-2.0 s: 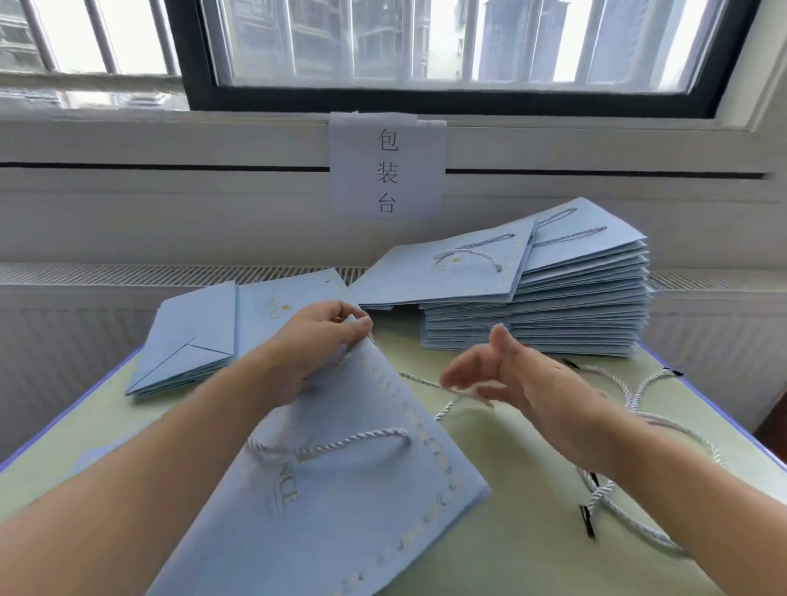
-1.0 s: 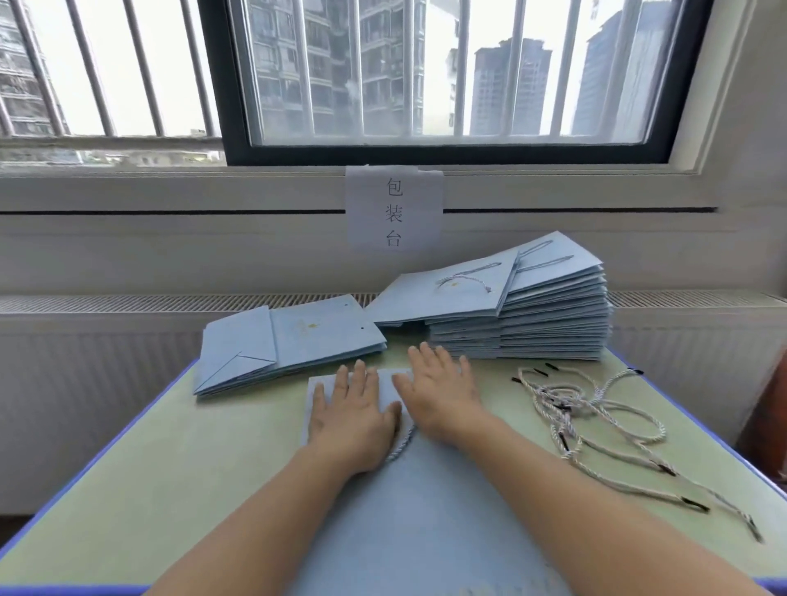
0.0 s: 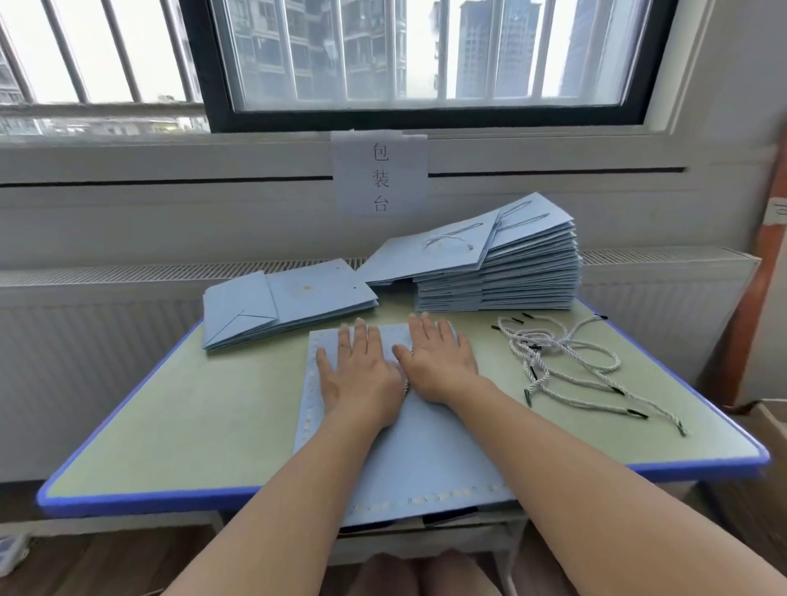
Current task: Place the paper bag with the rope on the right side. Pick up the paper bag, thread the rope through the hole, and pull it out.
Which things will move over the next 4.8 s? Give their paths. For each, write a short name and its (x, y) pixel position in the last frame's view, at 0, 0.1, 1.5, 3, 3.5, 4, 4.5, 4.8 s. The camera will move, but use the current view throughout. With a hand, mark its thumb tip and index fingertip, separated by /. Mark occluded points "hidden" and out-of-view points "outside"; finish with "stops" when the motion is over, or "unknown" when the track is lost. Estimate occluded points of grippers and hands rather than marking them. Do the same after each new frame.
light blue paper bag: (403, 433) (404, 433) (425, 250) (478, 222) (485, 214) (485, 221) stops
light blue paper bag: (287, 300) (287, 300) (287, 300) (287, 300) (287, 300) (277, 299) (356, 413) (329, 421)
left hand: (384, 355)/(368, 323) (386, 357)/(370, 331) (420, 288)/(433, 238) (447, 250)/(427, 246) (407, 268)/(384, 240) (354, 329)/(332, 328) (404, 307)/(374, 279) (431, 343)/(406, 341)
right hand: (398, 342)/(414, 314) (398, 345)/(412, 319) (475, 222)/(504, 212) (511, 200)/(540, 188) (441, 230)/(457, 222) (403, 266)/(402, 300) (421, 363)/(402, 341) (470, 304)/(488, 320)

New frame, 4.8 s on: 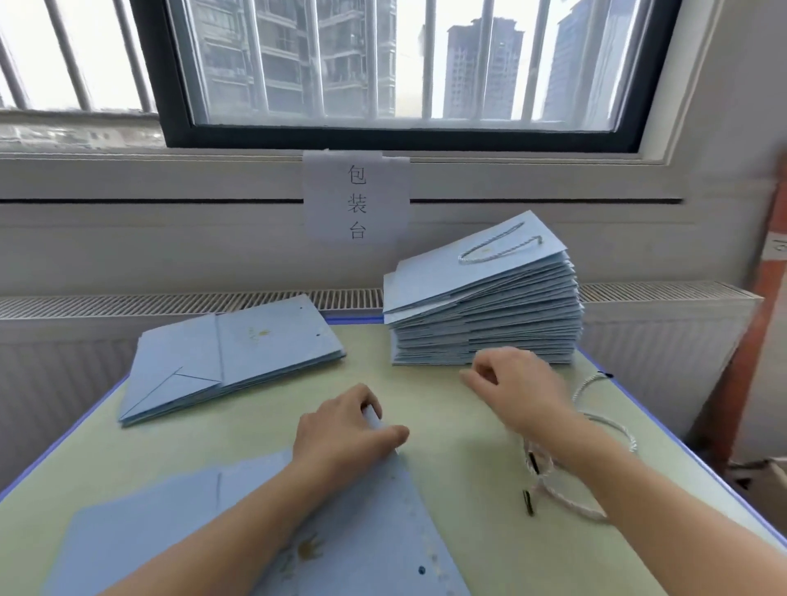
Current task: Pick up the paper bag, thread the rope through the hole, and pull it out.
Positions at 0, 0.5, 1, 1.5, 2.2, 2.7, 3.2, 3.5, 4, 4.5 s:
light blue paper bag: (271, 535) (252, 519) (238, 506) (231, 505) (235, 505) (237, 504) (238, 511) (228, 512) (229, 518) (223, 522)
white twisted rope with black tips: hidden (510, 404) (469, 403) (482, 439) (479, 440) (475, 441) (459, 443) (413, 430) (435, 365) (414, 393)
left hand: (408, 420)/(377, 415) (396, 444)/(398, 400) (361, 415)/(369, 407) (346, 415)/(362, 403) (344, 411)/(363, 401) (352, 411)/(371, 397) (350, 407)/(367, 392) (339, 394)/(356, 383) (342, 398)/(353, 393) (330, 392)/(339, 386)
right hand: (456, 369)/(477, 391) (456, 349)/(459, 361) (381, 408)/(370, 414) (359, 439)/(352, 451) (349, 429)/(344, 446) (349, 427)/(347, 420) (334, 432)/(330, 439) (348, 436)/(354, 413) (494, 311)/(476, 317) (460, 345)/(449, 335)

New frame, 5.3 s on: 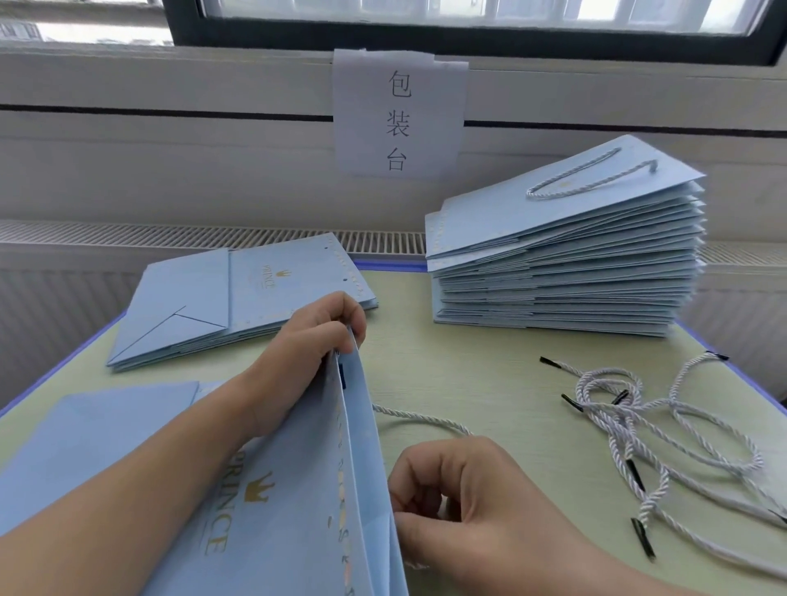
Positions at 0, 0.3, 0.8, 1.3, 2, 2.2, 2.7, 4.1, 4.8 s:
light blue paper bag: (221, 492) (224, 493) (204, 495) (204, 502) (207, 504) (204, 506) (210, 504) outside (312, 581)
white twisted rope with black tips: (443, 424) (451, 429) (372, 424) (397, 440) (411, 441) (422, 465) (449, 521) (475, 136) (440, 552)
left hand: (355, 356)/(363, 337) (358, 357)/(365, 341) (339, 380)/(373, 338) (351, 384)/(376, 348) (355, 382)/(380, 349) (355, 378)/(380, 349) (343, 380)/(371, 342) (369, 189)/(304, 164) (488, 407)/(473, 402)
right hand: (359, 522)/(397, 537) (348, 528)/(363, 567) (357, 534)/(357, 502) (367, 518)/(321, 534) (370, 529)/(380, 516) (361, 505)/(365, 497) (393, 449)/(398, 426) (512, 130)/(514, 163) (576, 347)/(584, 363)

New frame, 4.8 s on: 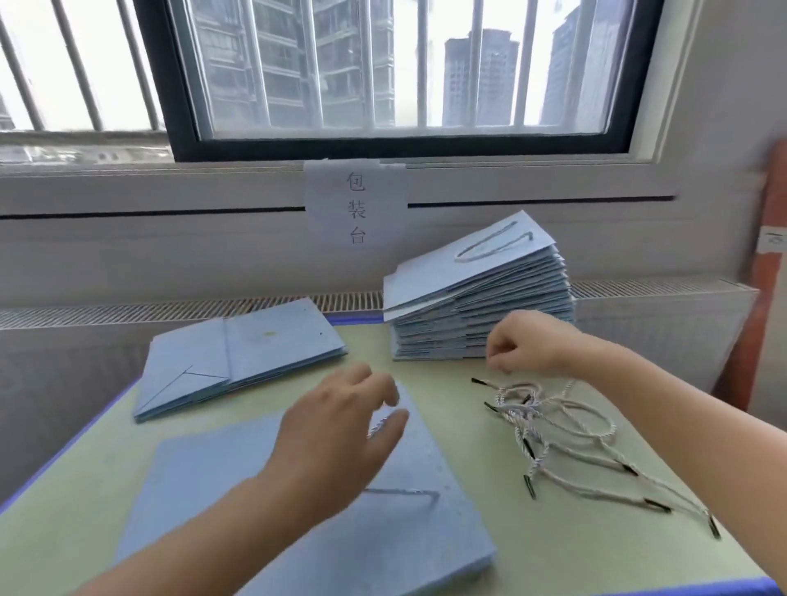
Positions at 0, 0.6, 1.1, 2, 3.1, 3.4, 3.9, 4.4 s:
light blue paper bag: (307, 516) (310, 479) (311, 476) (307, 484) (293, 476) (290, 479) (285, 485) (277, 473)
white twisted rope with black tips: (387, 492) (336, 516) (288, 503) (282, 512) (271, 502) (268, 503) (263, 503) (248, 487)
white twisted rope with black tips: (559, 399) (531, 397) (523, 400) (426, 403) (435, 394) (460, 350) (469, 336) (433, 419)
left hand: (410, 396)/(405, 398) (410, 401)/(403, 377) (371, 403)/(389, 373) (375, 388)/(385, 370) (361, 388)/(365, 377) (355, 393)/(363, 381) (347, 393)/(357, 376) (322, 381)/(328, 358)
right hand: (485, 362)/(489, 372) (432, 339)/(438, 349) (410, 398)/(407, 406) (378, 410)/(378, 402) (437, 389)/(433, 392) (494, 326)/(478, 328) (522, 268)/(510, 270) (405, 400)/(393, 416)

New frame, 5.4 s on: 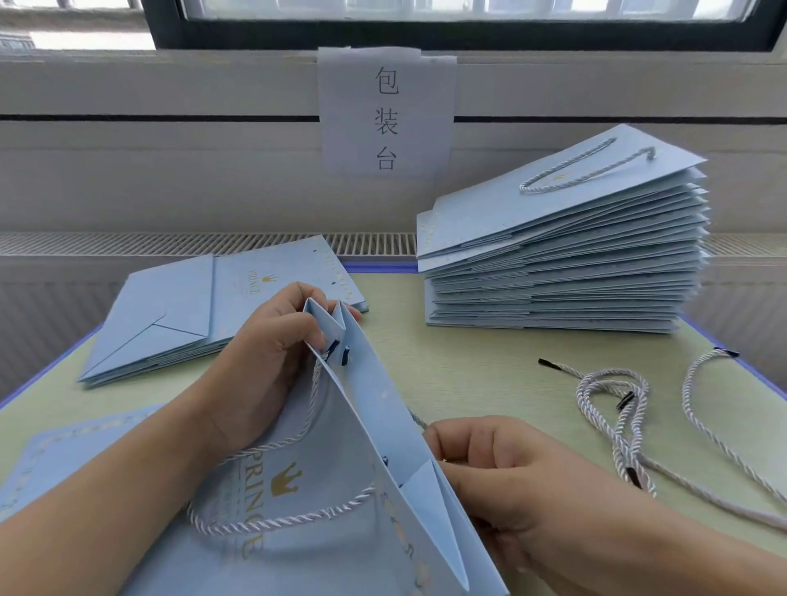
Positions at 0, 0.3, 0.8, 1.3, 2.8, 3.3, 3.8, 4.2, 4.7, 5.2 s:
light blue paper bag: (252, 492) (242, 493) (248, 485) (249, 488) (243, 496) (236, 518) (347, 483) (389, 580) (383, 593) outside
white twisted rope with black tips: (200, 522) (195, 524) (196, 518) (197, 521) (197, 532) (203, 529) (330, 474) (349, 537) (367, 514) (400, 504)
white twisted rope with black tips: (421, 421) (428, 430) (426, 428) (425, 425) (475, 477) (505, 415) hidden hidden hidden hidden
left hand: (321, 352)/(327, 316) (326, 357)/(332, 318) (324, 358)/(328, 316) (326, 353)/(329, 314) (356, 353)/(350, 327) (363, 324)/(371, 332) (284, 264)/(261, 282) (282, 333)/(257, 294) (346, 390)/(326, 340) (365, 438)/(337, 375)
right hand: (392, 495)/(373, 497) (391, 535)/(360, 518) (398, 518)/(350, 509) (415, 501)/(407, 517) (445, 418)/(427, 413) (514, 332)/(473, 383) (554, 230)/(452, 285) (462, 330)/(474, 271) (356, 371)/(389, 334) (399, 408)/(422, 353)

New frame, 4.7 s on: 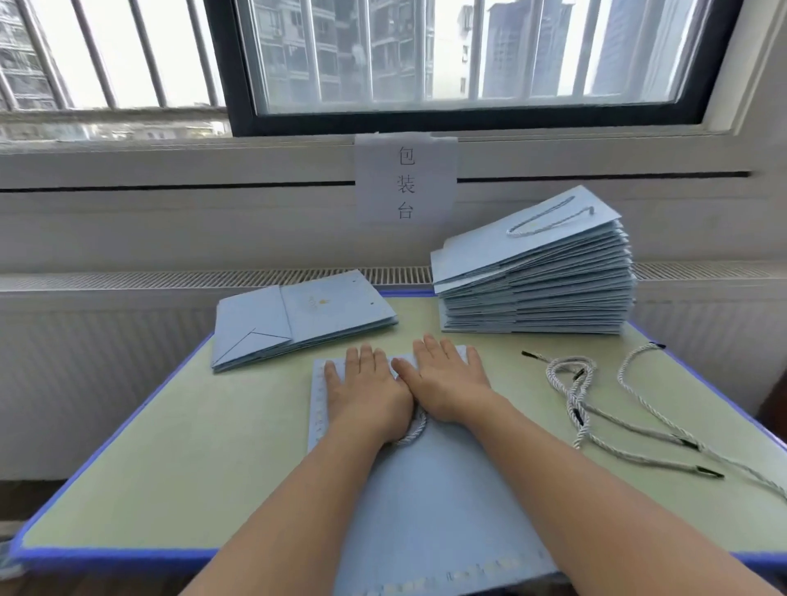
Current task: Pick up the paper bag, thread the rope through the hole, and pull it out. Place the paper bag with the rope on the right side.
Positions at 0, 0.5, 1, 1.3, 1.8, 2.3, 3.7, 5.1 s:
light blue paper bag: (424, 479) (427, 480) (443, 470) (437, 370) (518, 185) (523, 225) stops
light blue paper bag: (298, 316) (298, 316) (298, 316) (298, 316) (298, 316) (298, 316) (284, 307) (351, 448)
white twisted rope with black tips: (413, 433) (433, 420) (454, 406) (488, 297) (521, 183) (531, 221) (521, 222) (521, 222)
white twisted rope with black tips: (575, 396) (575, 396) (575, 396) (575, 396) (575, 396) (575, 396) (575, 396) (565, 416)
left hand: (390, 372)/(373, 341) (407, 397)/(385, 361) (433, 404)/(411, 350) (466, 303)/(427, 241) (470, 238)/(436, 225) (468, 259)/(459, 256) (350, 293)/(335, 299) (442, 392)/(442, 379)
right hand: (397, 359)/(416, 337) (428, 380)/(441, 348) (436, 364)/(457, 358) (487, 257)/(491, 267) (581, 161)/(597, 162) (584, 201)/(594, 204) (410, 298)/(419, 334) (466, 360)/(464, 359)

